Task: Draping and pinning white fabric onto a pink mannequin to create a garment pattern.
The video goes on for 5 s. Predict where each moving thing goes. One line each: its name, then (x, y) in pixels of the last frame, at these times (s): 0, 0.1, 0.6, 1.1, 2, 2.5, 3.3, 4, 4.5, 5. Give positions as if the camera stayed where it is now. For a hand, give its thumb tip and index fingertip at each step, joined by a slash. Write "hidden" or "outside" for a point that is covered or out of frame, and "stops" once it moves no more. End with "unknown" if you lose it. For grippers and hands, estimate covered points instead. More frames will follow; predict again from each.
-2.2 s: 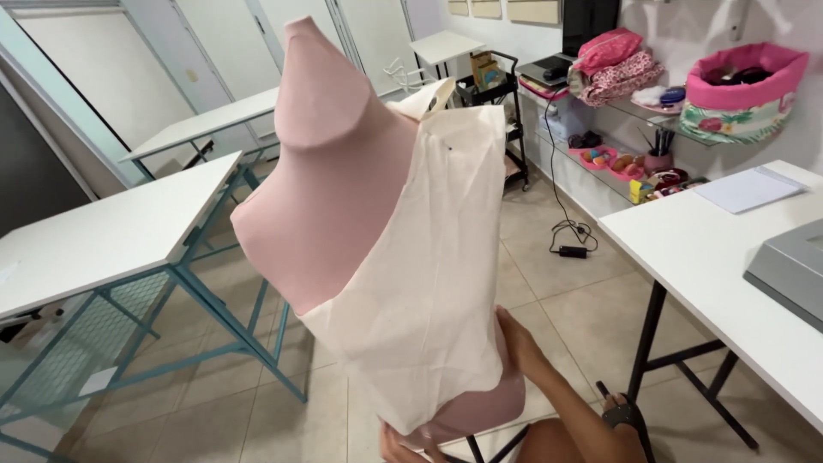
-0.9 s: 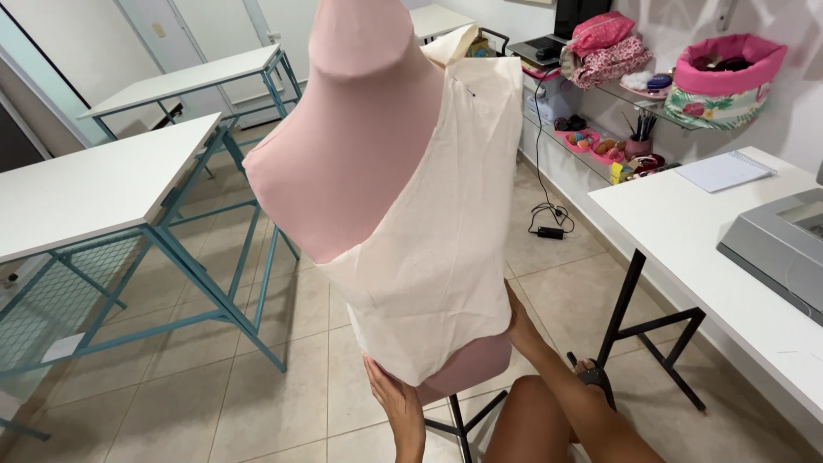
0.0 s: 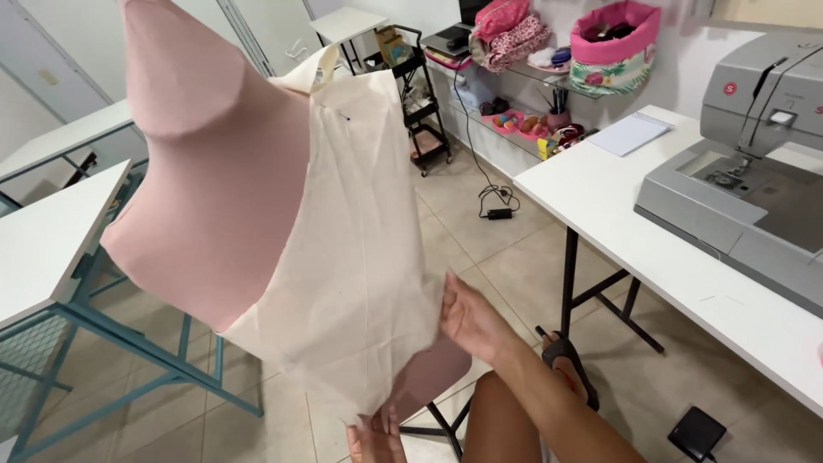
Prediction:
pink dress form mannequin: (270, 225) (270, 225) (270, 225) (286, 224) (305, 239) (305, 216) (350, 246) (350, 246) (350, 246) (345, 252)
white draping fabric: (350, 264) (350, 262) (349, 261) (332, 255) (291, 234) (235, 296) (330, 244) (320, 247) (338, 238) (325, 192)
left hand: (355, 419)/(346, 403) (360, 417)/(352, 401) (363, 422)/(342, 420) (349, 390)/(335, 377) (332, 389)/(332, 365) (308, 458)/(311, 456) (281, 376)/(263, 349) (356, 374)/(358, 338) (297, 393)/(279, 363) (305, 389)/(295, 357)
right hand: (447, 275)/(435, 277) (444, 270)/(435, 266) (458, 260)/(448, 262) (436, 307)/(421, 293) (414, 355)/(416, 320) (375, 437)/(392, 371) (423, 323)/(425, 321) (421, 321)/(420, 320) (417, 317)/(423, 315) (415, 314)/(403, 280)

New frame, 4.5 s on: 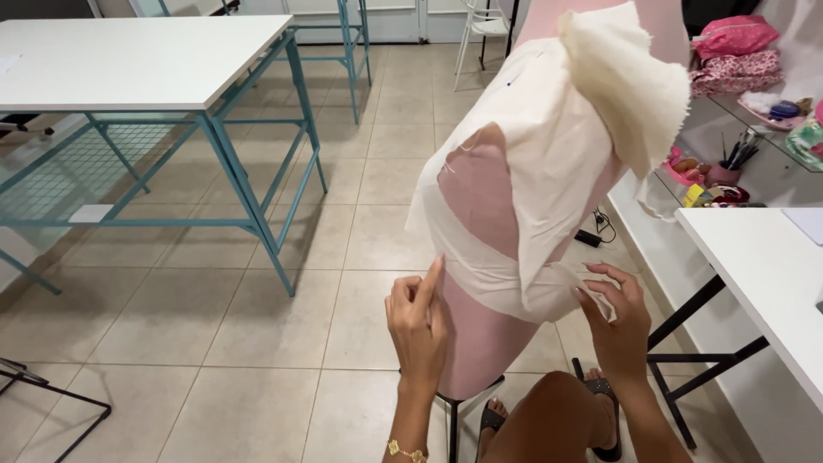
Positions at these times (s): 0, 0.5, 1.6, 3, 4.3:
pink dress form mannequin: (527, 193) (521, 192) (533, 196) (530, 177) (545, 200)
white draping fabric: (540, 174) (545, 123) (534, 186) (503, 163) (536, 192)
left hand: (429, 294)/(438, 259) (451, 295)/(438, 262) (480, 336)/(461, 314) (481, 314)/(485, 332) (466, 310)/(464, 335)
right hand: (576, 288)/(576, 289) (561, 284)/(563, 247) (587, 255)/(584, 242) (612, 311)/(619, 280) (573, 323)/(559, 303)

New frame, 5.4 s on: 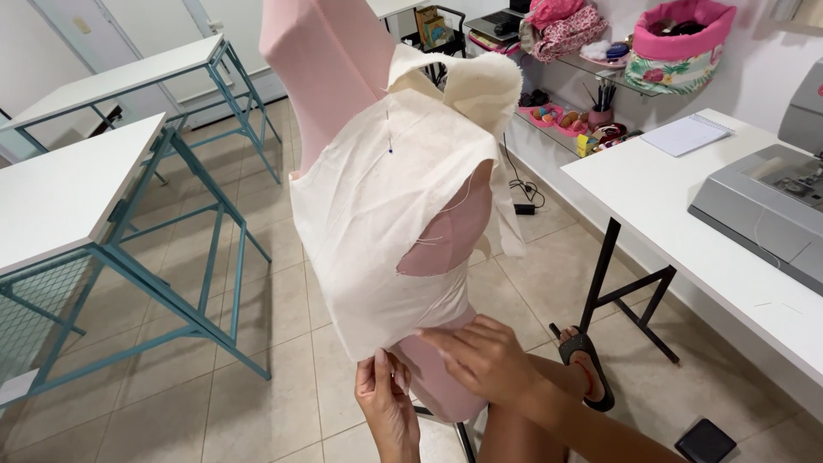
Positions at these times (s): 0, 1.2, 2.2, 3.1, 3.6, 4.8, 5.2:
pink dress form mannequin: (386, 212) (386, 212) (399, 170) (369, 174) stops
white draping fabric: (379, 219) (379, 216) (379, 216) (386, 241) (330, 265) (317, 271) (313, 272)
left hand: (380, 351)/(387, 375) (367, 361)/(363, 360) (482, 360)/(414, 353) (462, 337)/(438, 312) (461, 326)/(455, 313) (439, 314)/(406, 323) (429, 313)/(422, 319)
right hand: (443, 347)/(420, 333) (517, 385)/(500, 357) (480, 268)/(466, 268) (509, 289)/(502, 285) (411, 310)/(376, 315) (392, 296)/(385, 313) (414, 300)/(392, 310)

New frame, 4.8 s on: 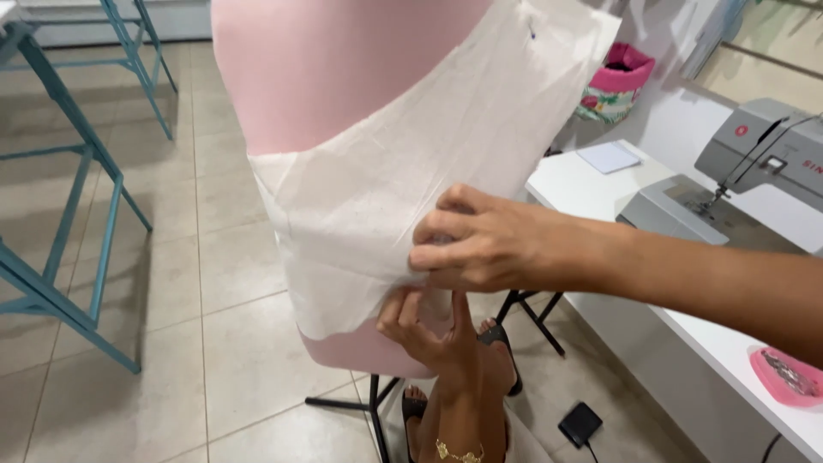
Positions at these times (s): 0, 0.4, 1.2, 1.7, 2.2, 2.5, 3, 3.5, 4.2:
white draping fabric: (411, 193) (402, 194) (403, 188) (397, 191) stops
left hand: (455, 285)/(416, 292) (439, 284)/(433, 290) (444, 285)/(434, 296) (448, 273)/(441, 284) (449, 281)/(426, 294) (455, 292)/(428, 312) (461, 301)/(453, 322) (443, 294)/(448, 277) (472, 315)/(424, 314)
right hand: (430, 254)/(418, 274) (463, 260)/(434, 269) (439, 261)/(450, 263) (448, 267)/(433, 271) (436, 265)/(437, 269) (434, 266)/(458, 270) (431, 276)/(454, 273) (432, 270)/(449, 275) (432, 266)/(455, 269)

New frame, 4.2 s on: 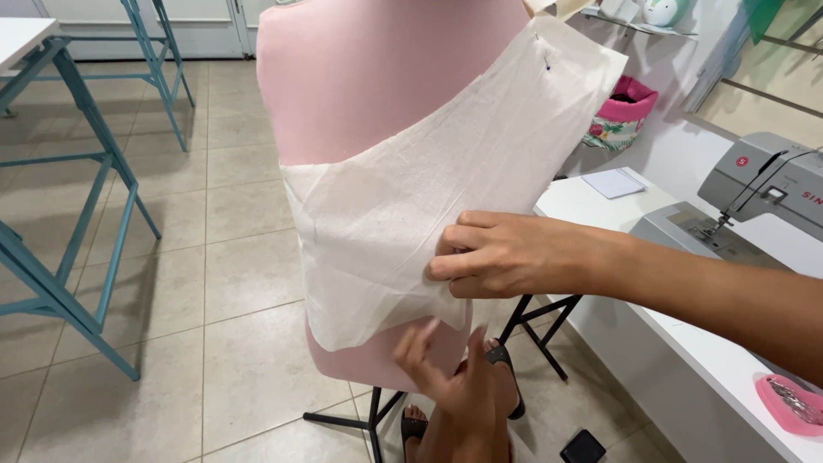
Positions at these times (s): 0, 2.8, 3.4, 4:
left hand: (481, 328)/(435, 325) (458, 307)/(449, 273) (464, 311)/(443, 283) (454, 315)/(429, 290)
right hand: (448, 276)/(469, 281) (483, 292)/(449, 279) (446, 283)/(444, 279) (441, 273)/(424, 268)

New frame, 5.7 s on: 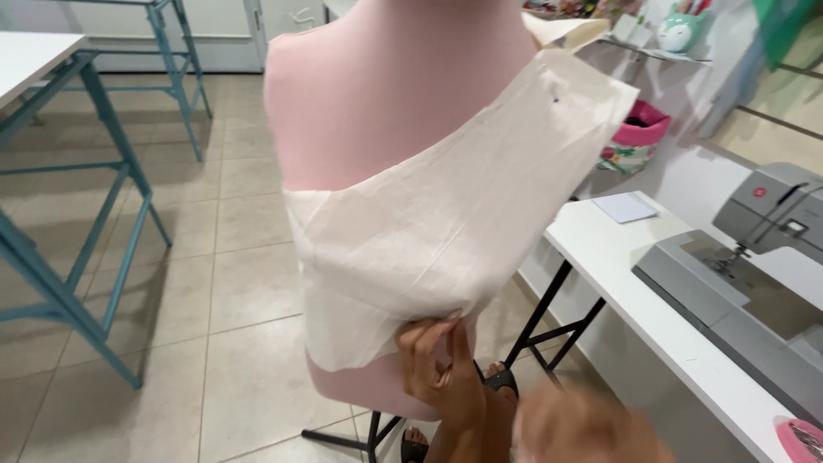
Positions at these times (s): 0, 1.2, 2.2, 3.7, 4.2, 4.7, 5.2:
left hand: (455, 315)/(452, 322) (451, 322)/(451, 327) (461, 322)/(456, 329) (454, 332)/(453, 334) (453, 330)/(454, 331) (450, 326)/(455, 328) (446, 326)/(454, 326)

